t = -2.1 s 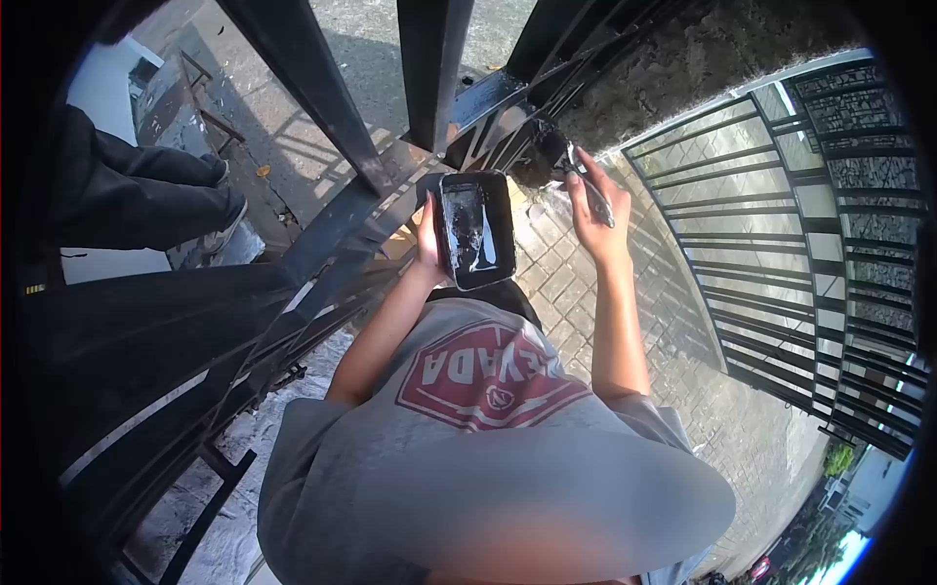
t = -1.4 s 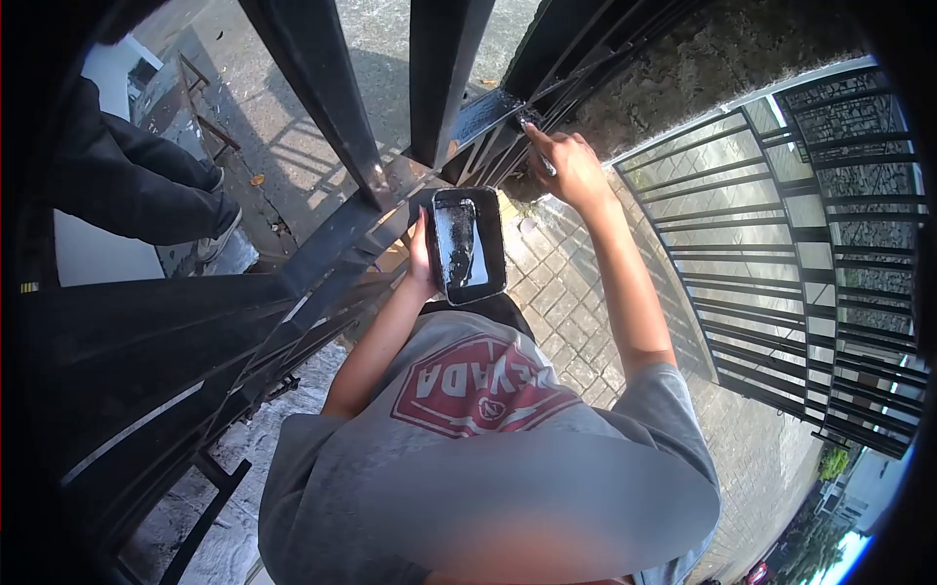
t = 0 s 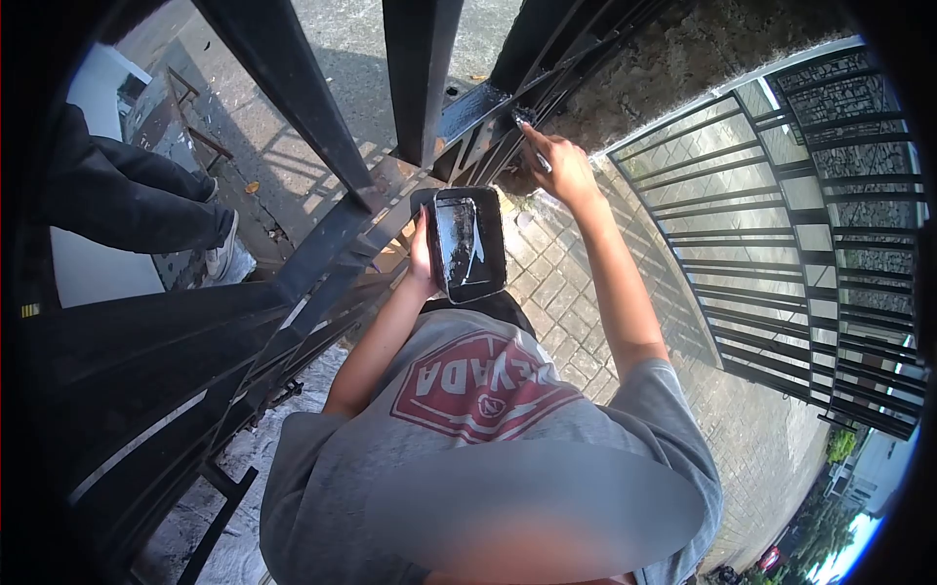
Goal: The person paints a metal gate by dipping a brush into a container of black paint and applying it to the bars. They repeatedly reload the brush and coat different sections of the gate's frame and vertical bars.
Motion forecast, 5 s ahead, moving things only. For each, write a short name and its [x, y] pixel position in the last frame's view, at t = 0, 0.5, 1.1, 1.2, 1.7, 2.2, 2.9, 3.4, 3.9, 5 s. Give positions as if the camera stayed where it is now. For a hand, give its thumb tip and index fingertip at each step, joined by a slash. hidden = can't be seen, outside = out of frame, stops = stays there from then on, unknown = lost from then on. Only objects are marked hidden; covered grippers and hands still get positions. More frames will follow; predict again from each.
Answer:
paint-stained paintbrush: [533, 143] [526, 154] [534, 149] [522, 153] [524, 140] [536, 124] [531, 115] [537, 128] [526, 114] [534, 139]
right hand: [527, 154]/[524, 127] [527, 182]/[520, 142] [528, 159]/[532, 143] [517, 165]/[517, 148] [523, 146]/[521, 135] [538, 133]/[537, 113] [539, 138]/[539, 124] [546, 143]/[543, 134] [536, 133]/[530, 117] [535, 140]/[536, 141]

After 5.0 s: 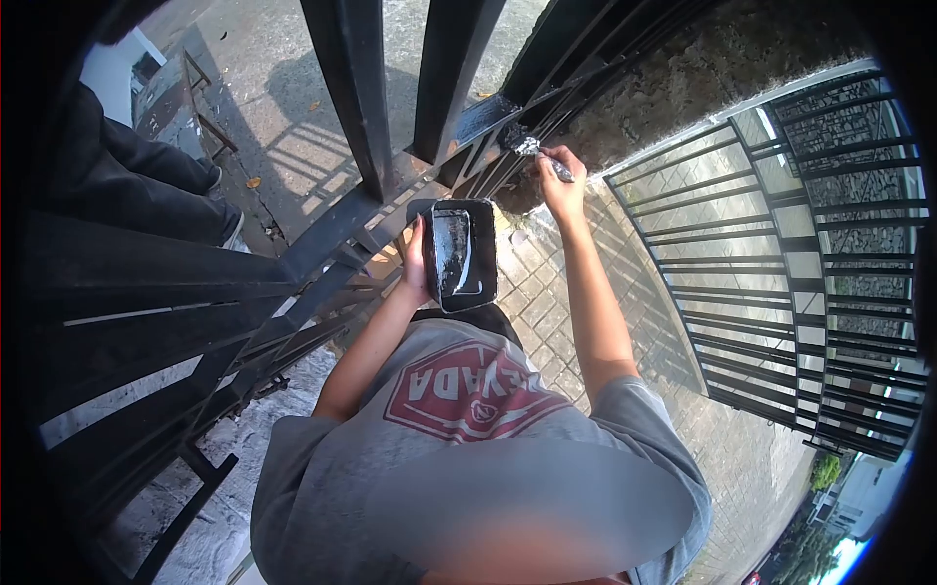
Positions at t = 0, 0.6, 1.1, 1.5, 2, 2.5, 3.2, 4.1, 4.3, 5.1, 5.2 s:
paint-stained paintbrush: [537, 154] [532, 149] [535, 144] [546, 145] [524, 180] [537, 163] [534, 170] [527, 184] [527, 182] [538, 144] [535, 146]
right hand: [538, 155]/[539, 156] [531, 154]/[535, 150] [533, 143]/[538, 138] [547, 144]/[548, 147] [523, 183]/[525, 183] [540, 167]/[541, 165] [538, 164]/[535, 169] [535, 185]/[528, 181] [536, 180]/[530, 178] [539, 157]/[539, 138] [537, 169]/[535, 150]

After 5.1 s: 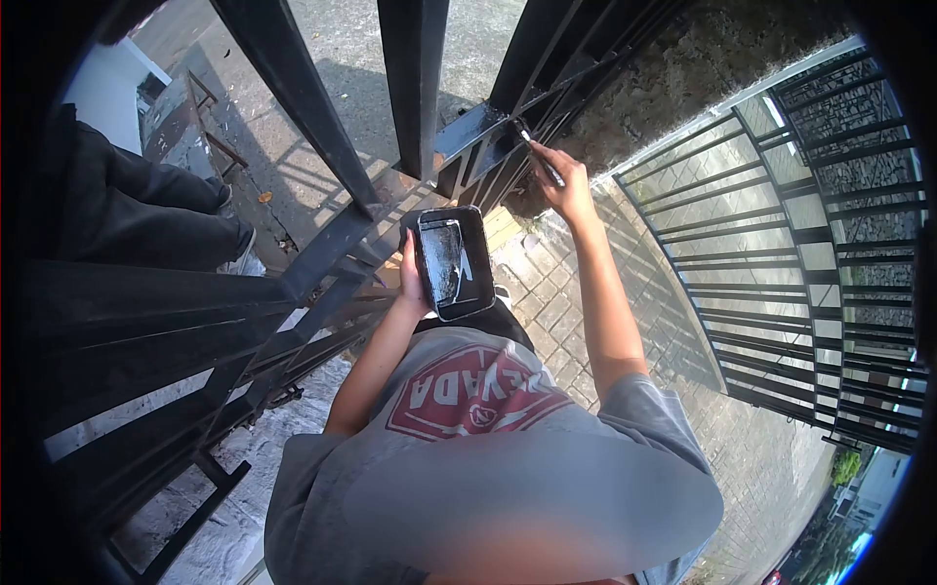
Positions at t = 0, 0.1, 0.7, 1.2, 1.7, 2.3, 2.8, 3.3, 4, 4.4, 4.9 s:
paint-stained paintbrush: [533, 149] [531, 151] [522, 162] [523, 164] [513, 165] [515, 160] [515, 158] [516, 169] [522, 147] stops
left hand: [407, 229]/[450, 225] [408, 231]/[451, 227] [399, 249]/[437, 229] [406, 281]/[426, 249] [412, 290]/[429, 256] stops
right hand: [535, 162]/[534, 143] [534, 175]/[531, 155] [532, 164]/[525, 162] [526, 163]/[523, 167] [518, 162]/[515, 163] [518, 160]/[514, 162] [520, 157]/[516, 160] [520, 168]/[516, 170] [523, 138]/[519, 146] [521, 141]/[522, 151] [522, 144]/[525, 153]

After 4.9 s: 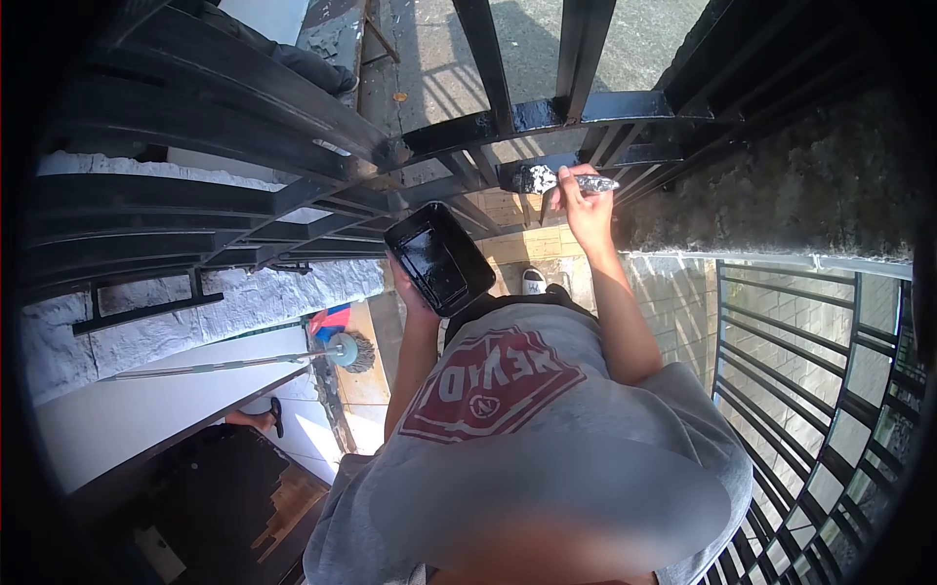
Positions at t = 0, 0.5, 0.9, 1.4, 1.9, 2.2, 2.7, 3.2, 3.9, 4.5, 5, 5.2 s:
black rectangular paint container: [439, 259] [439, 262] [439, 265] [442, 268] [444, 269] [446, 269] [445, 268] [442, 270] [443, 272] [427, 271] [421, 264] [420, 263]
paint-stained paintbrush: [556, 180] [558, 173] [558, 180] [553, 182] [559, 163] [554, 173] [553, 175] [553, 175] [547, 173] [580, 176] [547, 225] [444, 279]
left hand: [388, 251]/[422, 229] [387, 254]/[420, 233] [389, 257]/[418, 238] [393, 259]/[424, 239] [394, 259]/[428, 237] [397, 257]/[431, 237] [396, 258]/[429, 236] [395, 259]/[426, 236] [395, 261]/[432, 239] [378, 258]/[414, 237] [370, 244]/[405, 228] [364, 232]/[409, 216]
right hand: [560, 171]/[560, 182] [567, 165]/[562, 172] [566, 171]/[559, 176] [567, 175]/[558, 177] [570, 152]/[555, 172] [559, 161]/[552, 183] [555, 164]/[549, 188] [555, 164]/[548, 185] [552, 173]/[547, 181] [596, 174]/[579, 186] [572, 235]/[559, 240] [446, 288]/[461, 291]

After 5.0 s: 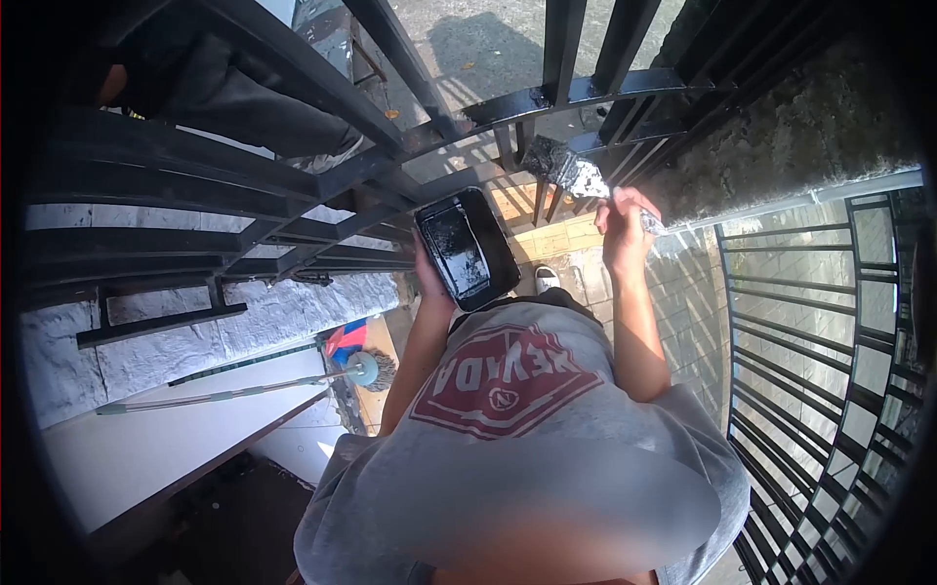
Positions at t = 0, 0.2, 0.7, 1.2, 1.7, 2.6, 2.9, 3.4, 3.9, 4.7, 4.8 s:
black rectangular paint container: [466, 247] [470, 242] [481, 243] [496, 233] [473, 248] [470, 259] [467, 261] [459, 267] stops
paint-stained paintbrush: [597, 186] [514, 241] [517, 233] [598, 176] [596, 155] [621, 151] [564, 154] [590, 148] [608, 145] [591, 141] [573, 148]
left hand: [412, 232]/[446, 214] [411, 216]/[455, 198] [426, 215]/[471, 204] [452, 200]/[494, 198] [432, 213]/[474, 210] [428, 224]/[469, 219] [424, 228]/[465, 221] [415, 236]/[455, 228] stops
right hand: [621, 191]/[609, 199] [519, 247]/[532, 251] [515, 233]/[521, 242] [625, 196]/[603, 200] [615, 173]/[593, 169] [634, 169]/[613, 161] [582, 171]/[556, 168] [606, 161]/[585, 154] [629, 164]/[605, 153] [606, 156]/[583, 151] [592, 155]/[569, 155]

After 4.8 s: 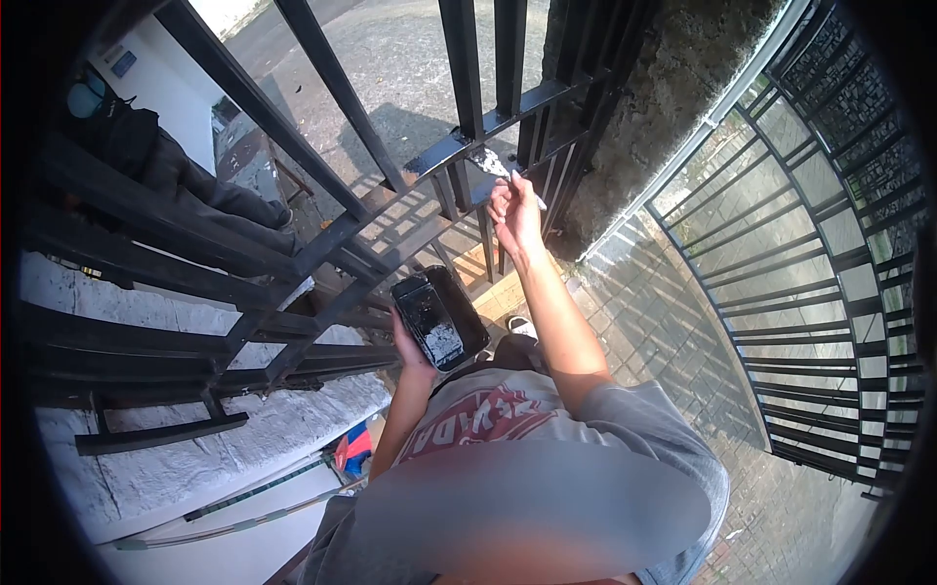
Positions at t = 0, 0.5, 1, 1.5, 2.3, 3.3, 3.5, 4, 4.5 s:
paint-stained paintbrush: [501, 173] [526, 172] [526, 176] [527, 183] [509, 196] [547, 156] [553, 157] [547, 158] [554, 151]
left hand: [389, 306]/[421, 288] [389, 303]/[421, 284] [386, 305]/[418, 285] [390, 301]/[422, 281] [392, 303]/[425, 281] [397, 296]/[429, 277] [396, 297]/[427, 277] [400, 295]/[433, 275] [403, 293]/[436, 275]
right hand: [518, 172]/[500, 180] [545, 179]/[526, 184] [549, 181]/[527, 187] [545, 193]/[528, 200] [521, 201]/[511, 215] [550, 161]/[549, 169] [554, 161]/[550, 168] [555, 159]/[549, 173] [558, 153]/[553, 166]

